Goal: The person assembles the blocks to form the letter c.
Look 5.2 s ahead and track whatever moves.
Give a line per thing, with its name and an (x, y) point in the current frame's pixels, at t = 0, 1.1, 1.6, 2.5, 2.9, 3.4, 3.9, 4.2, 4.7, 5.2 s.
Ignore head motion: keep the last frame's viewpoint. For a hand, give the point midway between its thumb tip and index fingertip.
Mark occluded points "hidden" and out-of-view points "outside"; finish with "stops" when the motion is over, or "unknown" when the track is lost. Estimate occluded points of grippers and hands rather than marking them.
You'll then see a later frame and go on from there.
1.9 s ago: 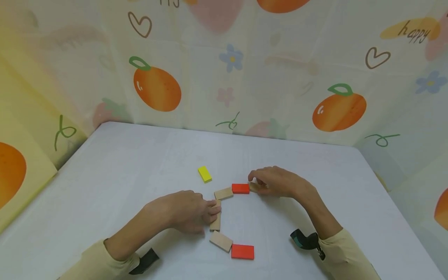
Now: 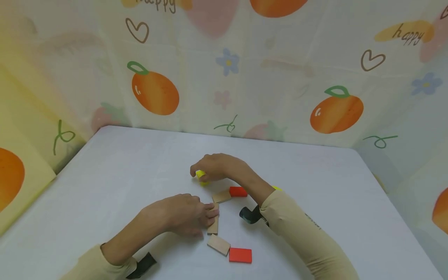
long yellow rectangular block: (202, 177) (202, 172) (208, 175) (246, 205) (263, 233) (264, 253) stops
right hand: (194, 179) (196, 178) (201, 181) (242, 207) (260, 235) (259, 254) stops

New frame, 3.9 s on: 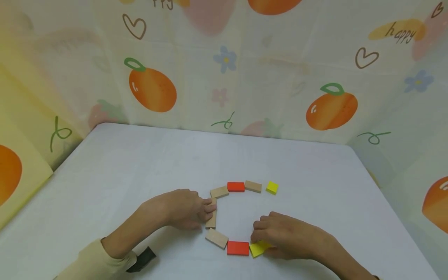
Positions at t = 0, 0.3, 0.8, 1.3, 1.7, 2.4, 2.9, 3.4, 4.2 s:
small yellow square block: (272, 187) (272, 187) (272, 187) (272, 187) (272, 187) (272, 187) (273, 188) (277, 195) (273, 229)
right hand: (254, 250) (254, 251) (253, 251) (253, 248) (260, 220) (266, 190) (266, 190) (271, 198) (268, 233)

